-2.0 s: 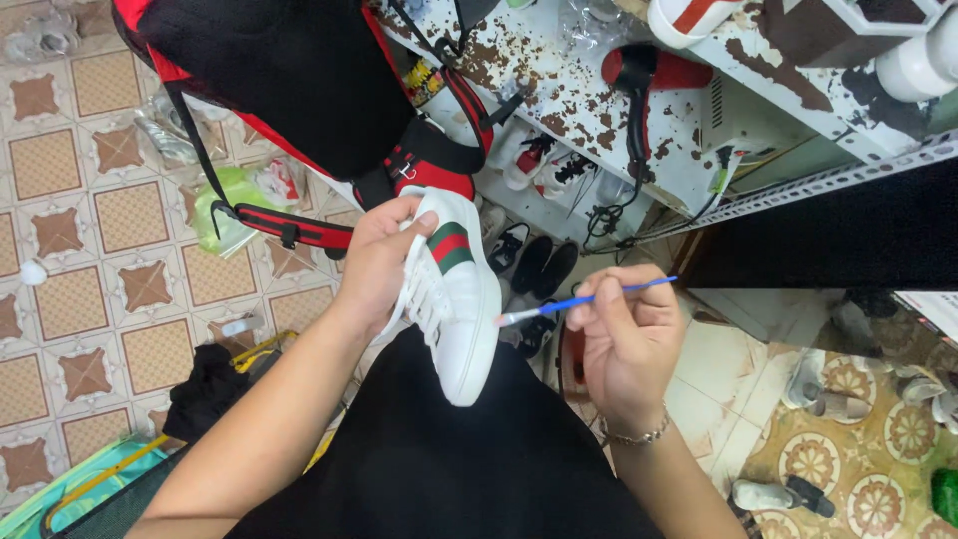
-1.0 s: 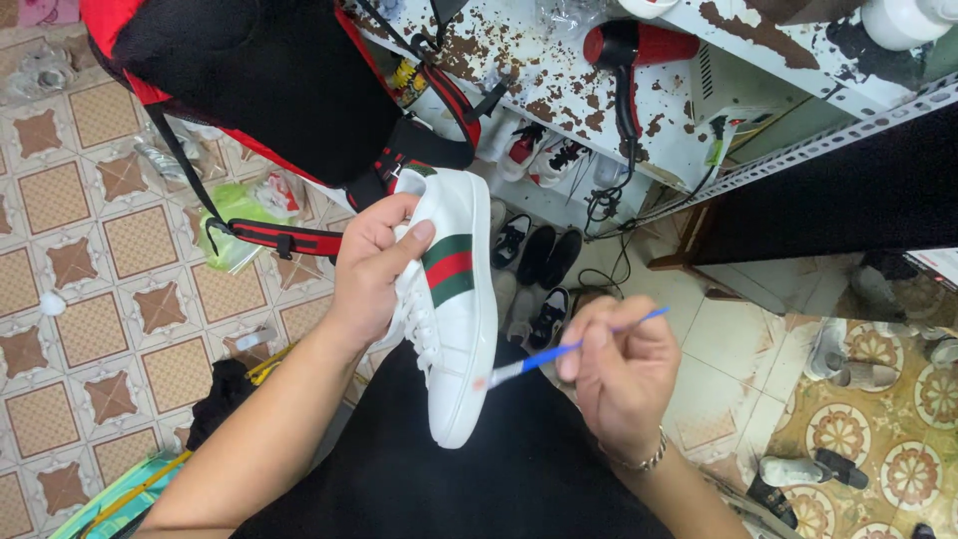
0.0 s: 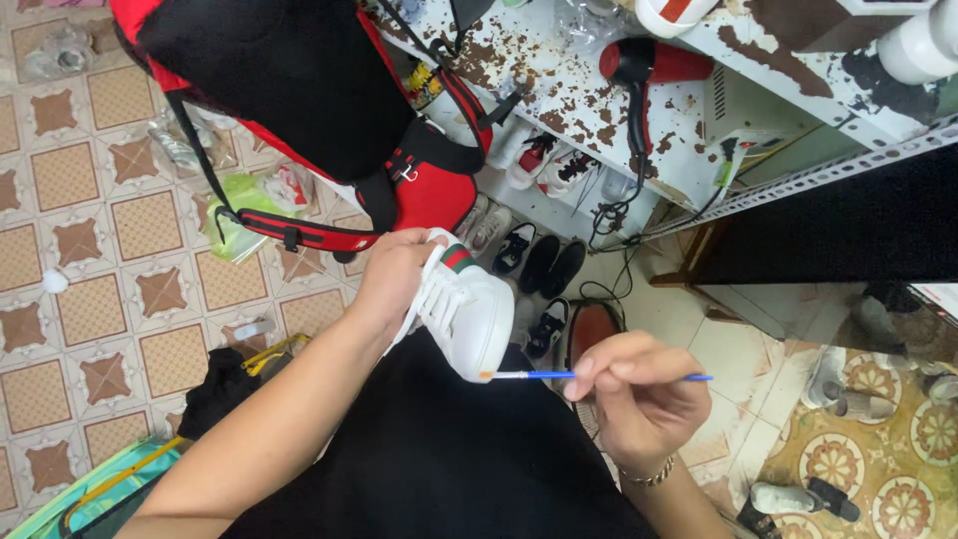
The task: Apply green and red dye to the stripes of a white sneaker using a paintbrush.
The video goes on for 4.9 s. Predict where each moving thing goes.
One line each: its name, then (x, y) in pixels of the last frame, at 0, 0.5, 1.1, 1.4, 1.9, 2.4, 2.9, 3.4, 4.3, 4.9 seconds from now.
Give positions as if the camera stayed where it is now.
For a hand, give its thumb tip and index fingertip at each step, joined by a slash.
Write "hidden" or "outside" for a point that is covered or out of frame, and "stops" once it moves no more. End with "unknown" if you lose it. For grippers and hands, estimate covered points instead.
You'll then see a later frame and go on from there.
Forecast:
white sneaker with green and red stripes and green heel: (465, 304) (465, 302) (465, 298) (466, 290) (421, 249) (322, 282) (286, 339) (200, 342) (190, 302) (248, 315)
blue paintbrush: (593, 376) (598, 349) (593, 347) (585, 331) (555, 307) (574, 274) (362, 243) (344, 267) (411, 261) (416, 269)
left hand: (443, 241)/(455, 250) (443, 250)/(462, 254) (447, 253)/(466, 264) (446, 254)/(467, 258) (406, 238)/(434, 233) (332, 280)/(347, 263) (250, 341)/(261, 333) (186, 339)/(186, 332) (235, 312)/(237, 290) (270, 326)/(288, 303)
right hand: (611, 367)/(624, 364) (610, 354)/(626, 356) (598, 343)/(618, 347) (586, 329)/(605, 333) (566, 301)/(579, 296) (584, 268)/(594, 261) (364, 237)/(375, 220) (344, 270)/(352, 255) (404, 251)/(425, 240) (418, 259)/(444, 250)

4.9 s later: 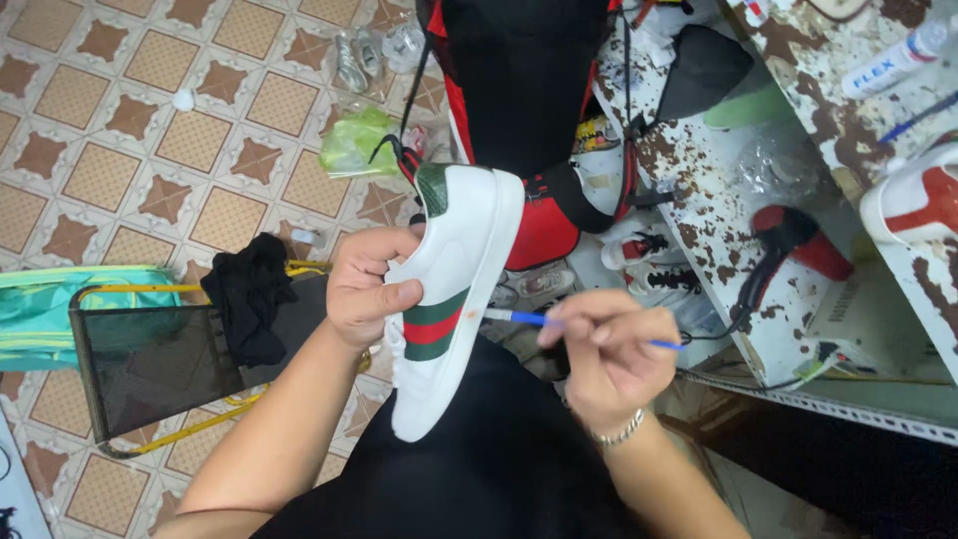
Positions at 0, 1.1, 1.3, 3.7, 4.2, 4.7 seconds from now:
white sneaker with green and red stripes and green heel: (448, 296) (547, 313) (620, 331) (724, 227) stops
blue paintbrush: (572, 326) (670, 343) (690, 386) outside outside outside
small white FLEX bottle: (889, 64) (889, 64) (889, 64) hidden hidden (679, 256)
left hand: (415, 292)/(433, 277) (503, 300)/(525, 293) (585, 305)/(595, 306) unknown
right hand: (578, 318)/(611, 328) (714, 346)/(743, 373) (742, 395)/(772, 426) outside outside outside

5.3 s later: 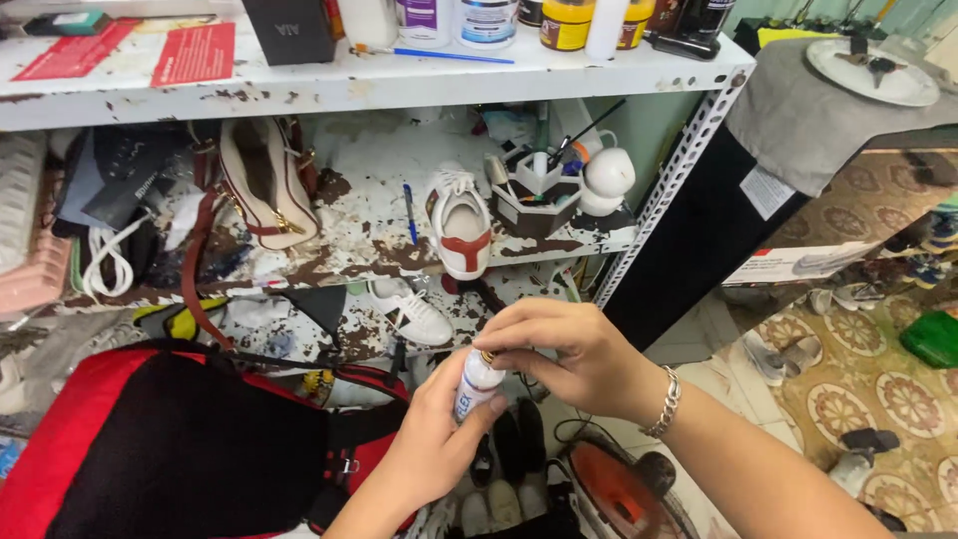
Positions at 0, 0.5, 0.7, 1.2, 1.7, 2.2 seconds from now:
small white FLEX bottle: (476, 386) (616, 471) (617, 444) (276, 163) outside hidden
small gold bottle cap: (488, 356) (614, 447) (618, 434) (215, 124) hidden hidden
left hand: (498, 397)/(488, 347) (603, 511)/(618, 467) (609, 479)/(595, 433) (312, 186)/(273, 152) (172, 28)/(114, 11) (197, 187)/(168, 192)
right hand: (501, 367)/(482, 345) (625, 462)/(609, 444) (626, 442)/(613, 430) (559, 348)/(557, 324) (498, 328)/(504, 297) (473, 315)/(491, 292)

